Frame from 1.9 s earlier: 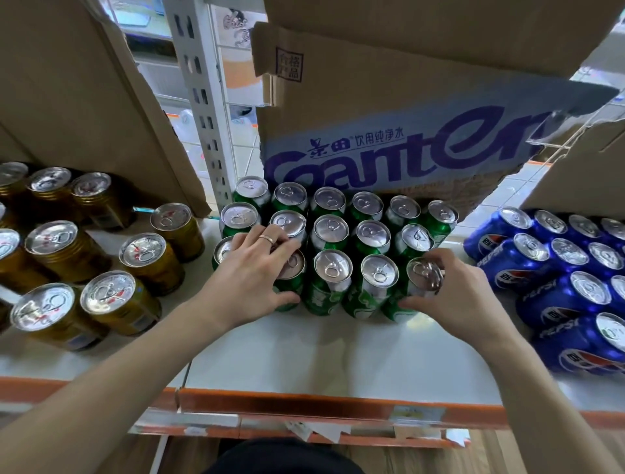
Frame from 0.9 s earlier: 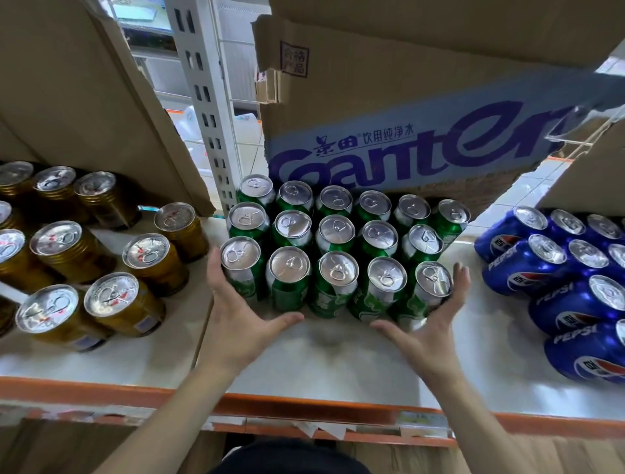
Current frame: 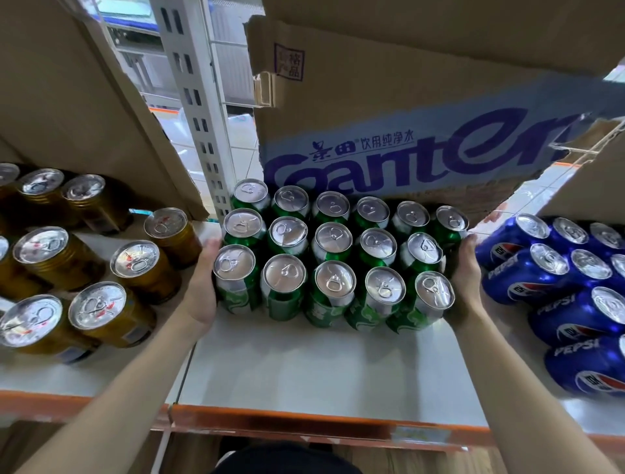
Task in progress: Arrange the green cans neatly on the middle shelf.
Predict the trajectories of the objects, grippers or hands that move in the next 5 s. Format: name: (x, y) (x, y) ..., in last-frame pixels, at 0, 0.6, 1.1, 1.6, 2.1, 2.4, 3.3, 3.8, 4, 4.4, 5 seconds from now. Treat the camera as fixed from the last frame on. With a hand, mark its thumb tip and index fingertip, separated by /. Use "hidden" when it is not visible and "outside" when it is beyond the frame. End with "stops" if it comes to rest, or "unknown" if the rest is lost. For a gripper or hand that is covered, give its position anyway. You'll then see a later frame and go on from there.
green can: (424, 300) (425, 300) (375, 314) hidden hidden hidden hidden hidden hidden hidden hidden
left hand: (229, 236)/(253, 233) (290, 312)/(248, 259) (254, 317)/(237, 266) outside outside outside outside outside outside outside outside
right hand: (467, 232)/(431, 227) (387, 322)/(444, 271) (366, 304)/(382, 255) outside outside outside outside outside outside outside outside

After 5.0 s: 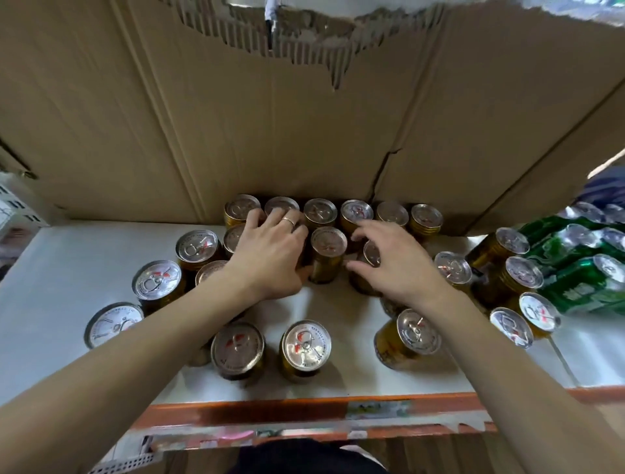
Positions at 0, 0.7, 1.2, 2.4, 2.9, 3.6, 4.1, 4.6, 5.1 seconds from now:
gold can: (199, 355) (199, 355) (199, 355) (199, 355) (199, 355) (199, 355) (197, 346) (195, 338) (193, 331)
gold can: (212, 276) (212, 276) (212, 276) (212, 276) (212, 276) (224, 279) (232, 281) (240, 285) (237, 291)
gold can: (239, 354) (239, 354) hidden hidden (241, 352) (287, 288) stops
gold can: (306, 350) (306, 350) (306, 350) (306, 350) (306, 350) (328, 301) (333, 287) stops
gold can: (367, 264) (368, 253) (366, 252) (366, 246) stops
gold can: (393, 305) (446, 286) (423, 258) (403, 247) stops
gold can: (450, 271) (450, 271) (450, 271) (438, 254) stops
left hand: (301, 272)/(298, 238) (379, 257)/(381, 228) (366, 268)/(367, 253) (328, 319)/(305, 291) (240, 380)/(248, 325) (283, 304)/(280, 260) (240, 301)/(221, 279) (240, 297)/(228, 300) (200, 360)/(164, 318)
right hand: (346, 264)/(353, 235) (415, 292)/(405, 257) (407, 257)/(403, 217) (429, 266)/(442, 239) (317, 384)/(314, 318) (316, 327)/(328, 271) (321, 303)/(331, 251) (311, 306)/(331, 249) (396, 362)/(397, 309)

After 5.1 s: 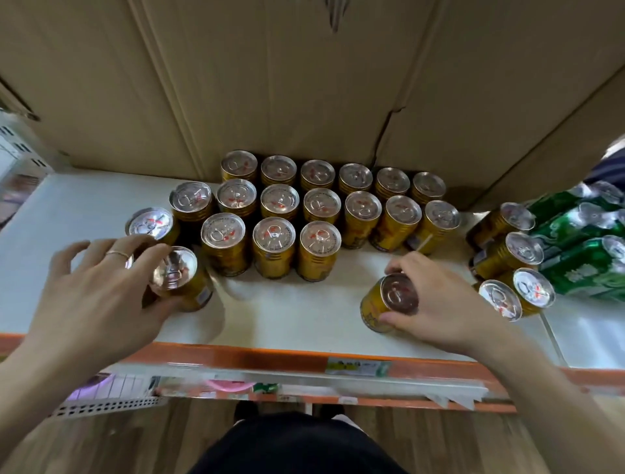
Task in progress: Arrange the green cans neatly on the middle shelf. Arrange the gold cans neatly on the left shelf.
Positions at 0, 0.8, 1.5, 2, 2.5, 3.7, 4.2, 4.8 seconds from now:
gold can: (193, 205) (193, 205) (193, 205) (193, 205) (193, 205) (193, 205) (187, 199) (223, 169)
gold can: (183, 277) (233, 297) (448, 258) (413, 255) (411, 254) (405, 256) stops
gold can: (391, 302) (368, 252) hidden hidden hidden (363, 252) stops
gold can: (496, 301) (496, 301) (501, 310) (497, 307) (453, 260) (447, 260) stops
gold can: (504, 224) (504, 224) (504, 224) (504, 224) (504, 224) (504, 224) (492, 234) (501, 192)
left hand: (186, 303)/(156, 263) (257, 317)/(230, 320) (471, 275)/(457, 234) (429, 273)/(405, 243) (424, 266)/(404, 232) (240, 169)/(215, 179) (204, 206)/(180, 191) (255, 199)/(219, 135)
right hand: (377, 322)/(384, 272) (380, 282)/(387, 255) (497, 321)/(482, 268) (490, 326)/(482, 273) (447, 272)/(447, 224) (455, 181)/(429, 190) (485, 217)/(505, 209) (484, 200)/(514, 161)

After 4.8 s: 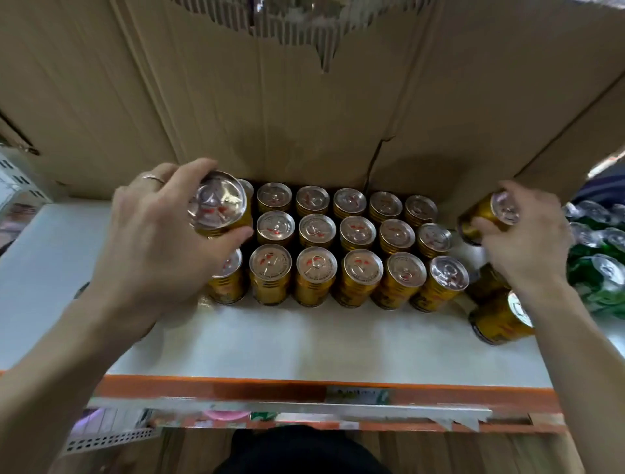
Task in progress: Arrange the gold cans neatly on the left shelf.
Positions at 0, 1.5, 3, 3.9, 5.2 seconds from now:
gold can: (156, 268) (156, 268) (162, 262) (389, 325) (322, 325)
gold can: (219, 204) (208, 310) (209, 321) stops
gold can: (502, 318) (502, 318) (502, 318) (512, 326) (368, 324)
gold can: (490, 215) (265, 317) (274, 324) stops
left hand: (250, 232)/(215, 171) (218, 330)/(203, 281) (168, 279)/(156, 230) (403, 350)/(401, 292) (314, 340)/(305, 306)
right hand: (474, 224)/(500, 186) (244, 339)/(264, 282) (349, 299)/(359, 251) (489, 329)/(496, 282) (367, 344)/(374, 322)

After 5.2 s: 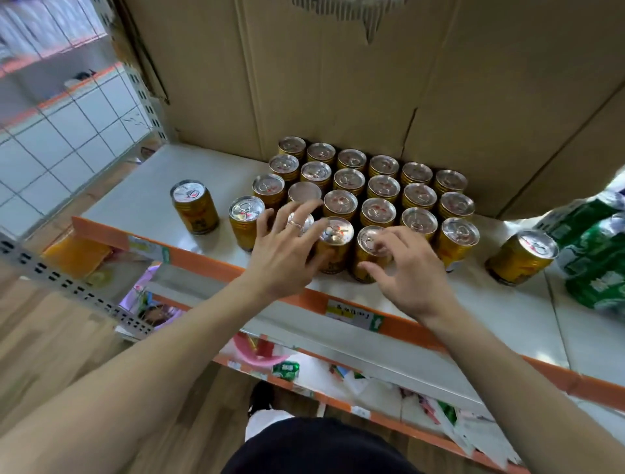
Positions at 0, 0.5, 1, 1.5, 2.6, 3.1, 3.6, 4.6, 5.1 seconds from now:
gold can: (194, 205) (196, 206) (274, 166) (418, 227) (413, 263) stops
gold can: (333, 244) (373, 248) stops
gold can: (249, 222) (249, 222) (249, 222) (249, 222) (249, 222) (249, 222) (257, 222) (255, 236) (255, 236)
gold can: (270, 191) (270, 191) (270, 191) (270, 191) (270, 191) (270, 191) (269, 191) (269, 204) (270, 213)
gold can: (522, 256) (522, 256) (522, 256) (522, 257) (454, 278) (458, 274) (453, 273) stops
left hand: (324, 252)/(322, 225) (198, 211)/(198, 185) (284, 182)/(270, 147) (433, 247)/(426, 207) (398, 289)/(417, 251) (365, 237)/(351, 199) (258, 171)/(281, 181) (273, 145)/(296, 153) (293, 150)/(286, 142)
right hand: (366, 265)/(376, 250) (460, 247)/(467, 225) (481, 249)/(499, 224) (521, 264)/(527, 231) (447, 301)/(462, 256) (477, 272)/(483, 245) (467, 228)/(467, 211) (473, 189)/(443, 191) (470, 173)/(461, 189)

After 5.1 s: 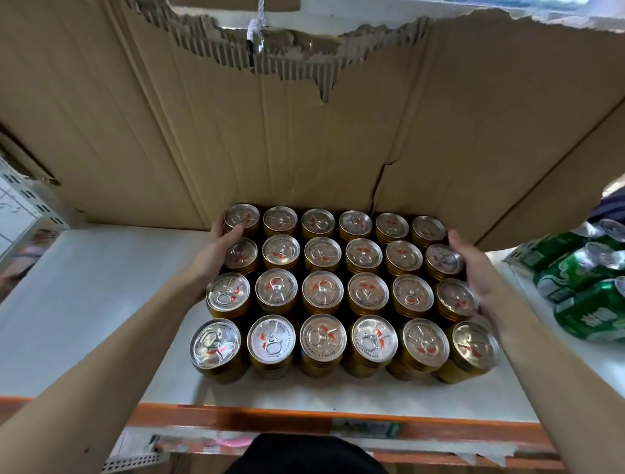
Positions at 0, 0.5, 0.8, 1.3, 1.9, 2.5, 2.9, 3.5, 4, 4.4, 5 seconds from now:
gold can: (228, 297) (229, 294) (229, 294) (229, 294) (239, 286) (230, 290) (230, 290) (230, 290) (230, 290) (233, 287) (228, 291)
left hand: (245, 225)/(232, 210) (253, 404)/(237, 290) (236, 383)/(227, 290) (201, 286)/(195, 251) (230, 227)/(234, 230) (317, 381)/(328, 309) (430, 395)/(420, 304) (261, 313)/(242, 273) (203, 287)/(230, 285) (236, 228)/(262, 244) (228, 232)/(249, 241)
right hand: (456, 230)/(439, 234) (321, 375)/(320, 284) (263, 389)/(260, 291) (255, 338)/(268, 259) (250, 321)/(271, 256) (356, 386)/(353, 286) (448, 393)/(451, 300) (523, 319)/(487, 281) (481, 291)/(454, 273) (468, 248)/(434, 251) (473, 238)/(448, 240)

